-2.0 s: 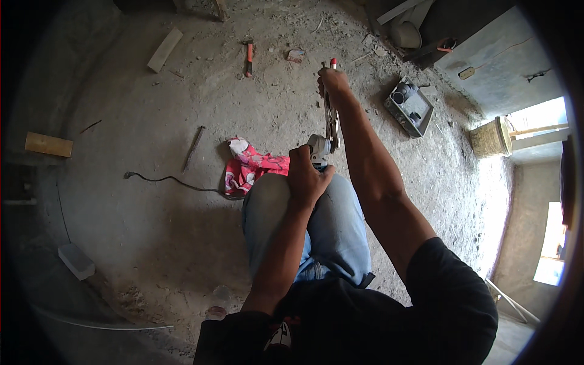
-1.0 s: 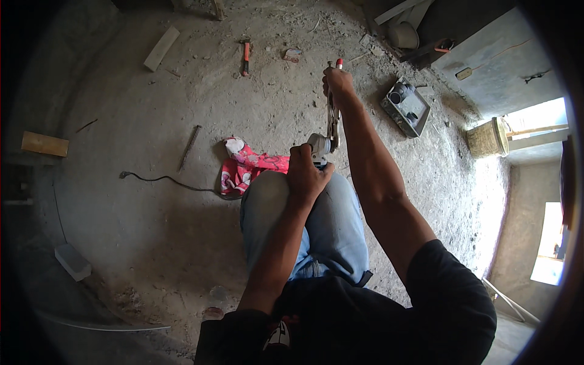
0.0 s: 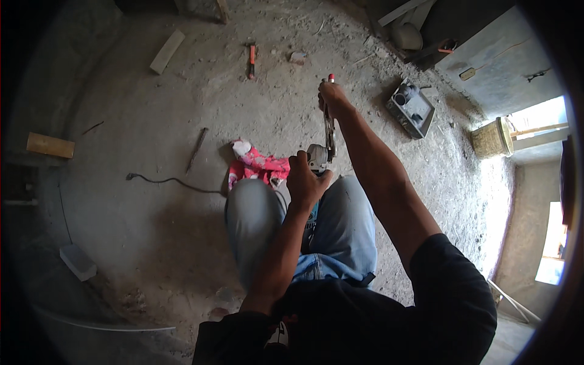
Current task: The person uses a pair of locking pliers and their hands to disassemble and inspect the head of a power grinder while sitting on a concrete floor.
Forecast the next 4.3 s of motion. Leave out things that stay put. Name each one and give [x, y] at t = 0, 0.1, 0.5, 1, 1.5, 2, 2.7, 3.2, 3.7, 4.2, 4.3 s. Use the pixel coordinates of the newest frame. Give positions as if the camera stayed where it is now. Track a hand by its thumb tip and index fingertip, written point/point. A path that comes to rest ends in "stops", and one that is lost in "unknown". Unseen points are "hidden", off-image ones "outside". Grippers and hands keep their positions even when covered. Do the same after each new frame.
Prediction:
metal locking pliers with red tip: [329, 123] [324, 128] [323, 126] [326, 126] [325, 125] [328, 124] [333, 123] [334, 131] [337, 140] [352, 146] [353, 147]
right hand: [319, 84]/[320, 90] [312, 91]/[314, 96] [314, 93]/[315, 99] [316, 88]/[317, 94] [313, 90]/[314, 96] [320, 88]/[323, 96] [317, 86]/[319, 95] [341, 101]/[336, 105] [341, 130]/[339, 125] [369, 114]/[355, 123] [372, 121]/[358, 128]

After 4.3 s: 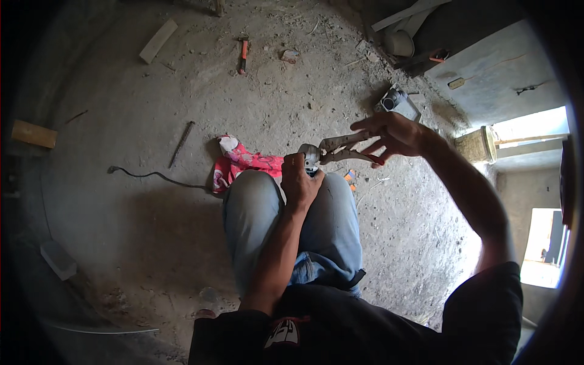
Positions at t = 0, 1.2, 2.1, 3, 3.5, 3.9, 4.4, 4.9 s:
teal angle grinder with metal head: [310, 162] [293, 163] [274, 159] [277, 165] [275, 167] [277, 168] [278, 167] [280, 173]
metal locking pliers with red tip: [349, 148] [323, 158] [288, 144] [290, 147] [287, 148] [286, 148] [289, 149] [290, 155]
left hand: [319, 170]/[305, 157] [300, 170]/[288, 158] [283, 162]/[268, 154] [282, 169]/[269, 160] [284, 171]/[269, 160] [283, 171]/[270, 162] [284, 170]/[271, 163] [286, 178]/[272, 167]
right hand: [370, 123]/[355, 129] [336, 167]/[335, 170] [294, 137]/[293, 144] [295, 141]/[295, 147] [291, 141]/[290, 149] [288, 141]/[290, 148] [290, 143]/[297, 153] [294, 154]/[299, 160]

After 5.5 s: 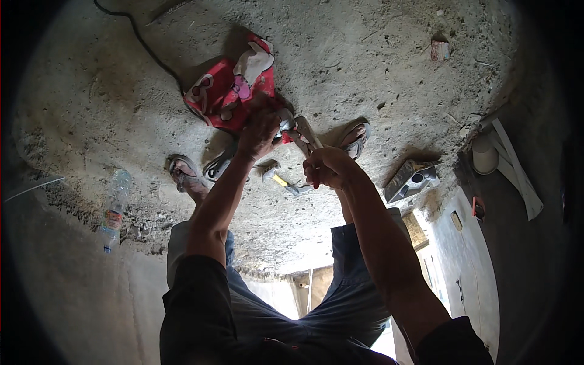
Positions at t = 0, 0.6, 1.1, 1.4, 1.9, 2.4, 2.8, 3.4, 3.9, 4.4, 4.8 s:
metal locking pliers with red tip: [307, 142] [306, 143] [308, 146] [308, 146] [308, 148] [308, 151] [302, 156] [308, 170] [302, 174] [301, 176] [305, 163]
left hand: [279, 139]/[279, 118] [279, 140]/[281, 121] [279, 142]/[280, 121] [280, 143]/[282, 121] [281, 146]/[283, 123] [279, 147]/[285, 125] [277, 147]/[286, 126] [278, 140]/[283, 122] [277, 139]/[275, 113] [272, 140]/[266, 107] [270, 139]/[273, 112]
right hand: [308, 159]/[307, 159] [306, 163]/[303, 157] [312, 162]/[310, 165] [309, 163]/[305, 166] [309, 166]/[304, 168] [310, 169]/[304, 171] [292, 183]/[288, 180] [297, 195]/[295, 193] [294, 198]/[291, 196] [295, 198]/[291, 196] [301, 185]/[295, 184]

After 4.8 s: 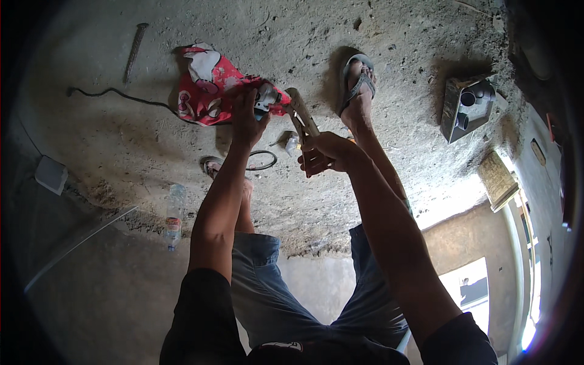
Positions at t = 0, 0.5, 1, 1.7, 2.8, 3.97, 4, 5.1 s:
metal locking pliers with red tip: [304, 123] [301, 122] [297, 120] [296, 114] [295, 112] [292, 111] [291, 111] [282, 127]
right hand: [304, 147]/[304, 148] [304, 144]/[305, 150] [301, 141]/[300, 148] [303, 134]/[304, 145] [295, 129]/[295, 137] [291, 128]/[289, 132] [291, 126]/[289, 130] [270, 151]/[271, 152]

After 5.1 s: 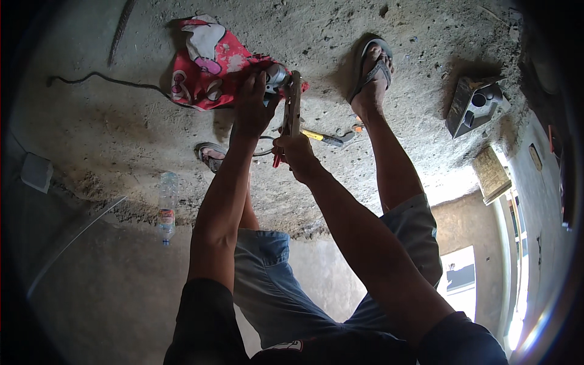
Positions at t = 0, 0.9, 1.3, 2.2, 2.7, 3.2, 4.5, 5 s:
metal locking pliers with red tip: [292, 112] [302, 111] [306, 108] [303, 103] [307, 99] [306, 102] [294, 109] [297, 102]
right hand: [278, 139]/[278, 140] [298, 138]/[295, 141] [297, 136]/[296, 138] [294, 125]/[294, 131] [301, 122]/[302, 131] [306, 131]/[305, 131] [284, 135]/[282, 137] [293, 135]/[291, 128]

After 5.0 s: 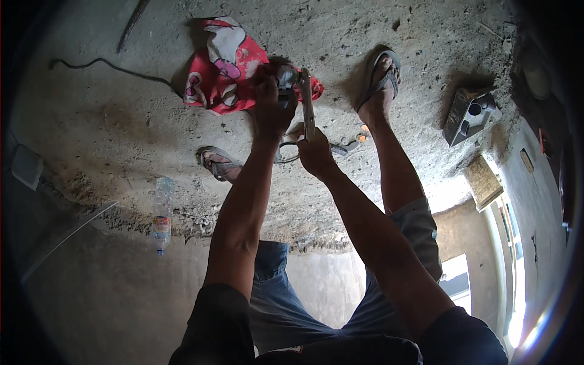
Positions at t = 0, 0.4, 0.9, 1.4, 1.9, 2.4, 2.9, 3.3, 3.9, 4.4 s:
teal angle grinder with metal head: [286, 84] [275, 87] [272, 96] [268, 110] [257, 105] [248, 101] [256, 112] [258, 116] [259, 133] [266, 144]
metal locking pliers with red tip: [308, 109] [302, 106] [293, 98] [285, 92] [273, 91] [278, 77] [278, 88] [280, 88] [291, 112] [301, 115]
left hand: [294, 94]/[271, 76] [280, 89]/[257, 73] [278, 81]/[256, 65] [270, 82]/[256, 69] [245, 87]/[244, 77] [237, 86]/[232, 74] [237, 93]/[241, 81] [237, 95]/[251, 85] [245, 117]/[249, 99] [265, 133]/[260, 105]
right hand: [303, 141]/[301, 134] [297, 139]/[299, 128] [290, 129]/[297, 117] [282, 125]/[290, 112] [290, 116]/[292, 101] [308, 83]/[311, 69] [313, 99]/[316, 86] [314, 102]/[318, 86] [327, 120]/[330, 111] [338, 121]/[339, 114]

